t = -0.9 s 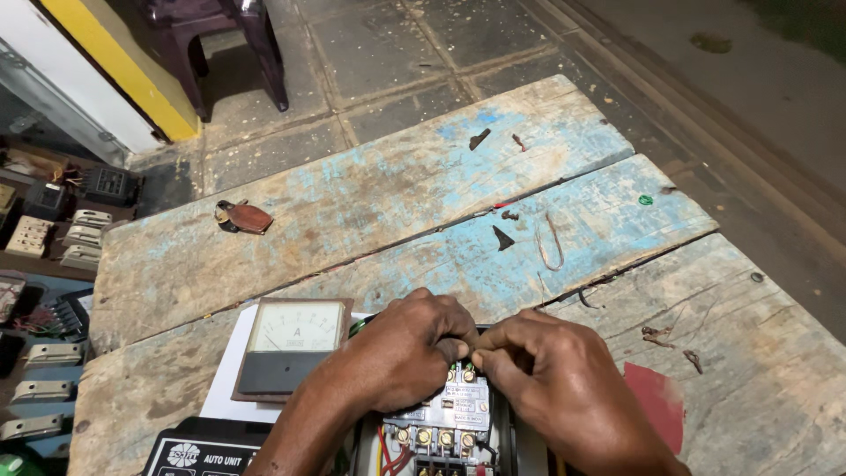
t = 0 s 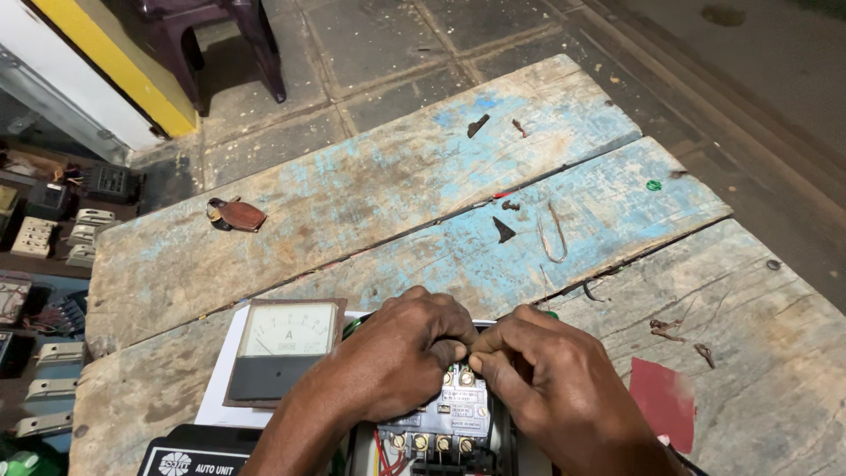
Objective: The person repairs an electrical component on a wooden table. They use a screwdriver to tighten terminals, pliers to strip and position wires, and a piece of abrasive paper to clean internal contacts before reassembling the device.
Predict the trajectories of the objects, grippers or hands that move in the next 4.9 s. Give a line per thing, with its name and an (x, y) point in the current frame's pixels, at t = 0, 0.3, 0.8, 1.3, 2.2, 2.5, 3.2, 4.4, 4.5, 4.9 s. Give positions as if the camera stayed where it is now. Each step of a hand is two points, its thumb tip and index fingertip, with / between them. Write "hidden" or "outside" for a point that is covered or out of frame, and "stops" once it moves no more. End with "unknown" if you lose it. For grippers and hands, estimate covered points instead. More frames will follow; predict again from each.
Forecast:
green-handled screwdriver with yellow shaft: (549, 316) (549, 316) (549, 316) (549, 316) (549, 316) (557, 402) (721, 357) (640, 353) (638, 354) (642, 360)
left hand: (455, 356)/(465, 357) (457, 355)/(466, 354) (454, 356)/(475, 358) (452, 366)/(473, 358) (453, 376)/(474, 370) (450, 375)/(468, 370) (444, 372)/(471, 365) (433, 370)/(470, 362) stops
right hand: (482, 365)/(485, 361) (485, 370)/(483, 356) (497, 370)/(483, 356) (496, 367)/(493, 357) (570, 370)/(566, 352) (541, 386)/(564, 321) (795, 301)/outside (724, 350)/(786, 257) (730, 350)/(784, 260) (733, 350)/(789, 262)

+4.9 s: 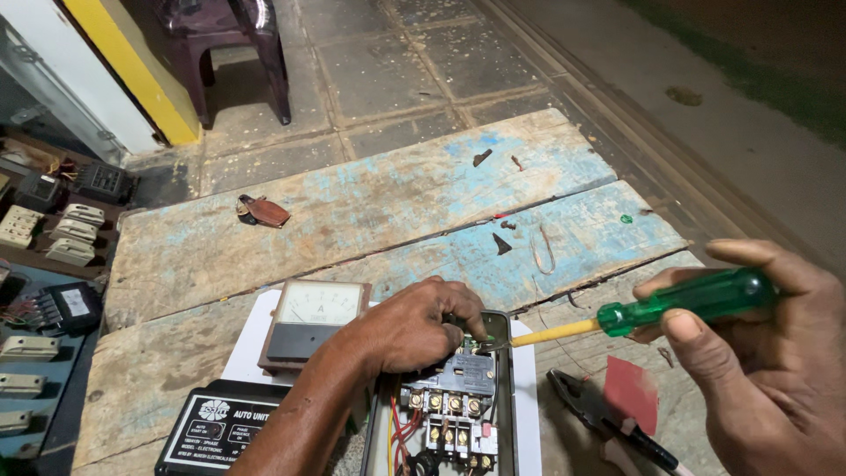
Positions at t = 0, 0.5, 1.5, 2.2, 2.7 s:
green-handled screwdriver with yellow shaft: (624, 317) (548, 305) (531, 299) (532, 308) (538, 302)
right hand: (685, 313)/(720, 256) (550, 308)/(568, 218) (514, 291)/(519, 213) (519, 313)/(507, 226) (536, 298)/(529, 213)

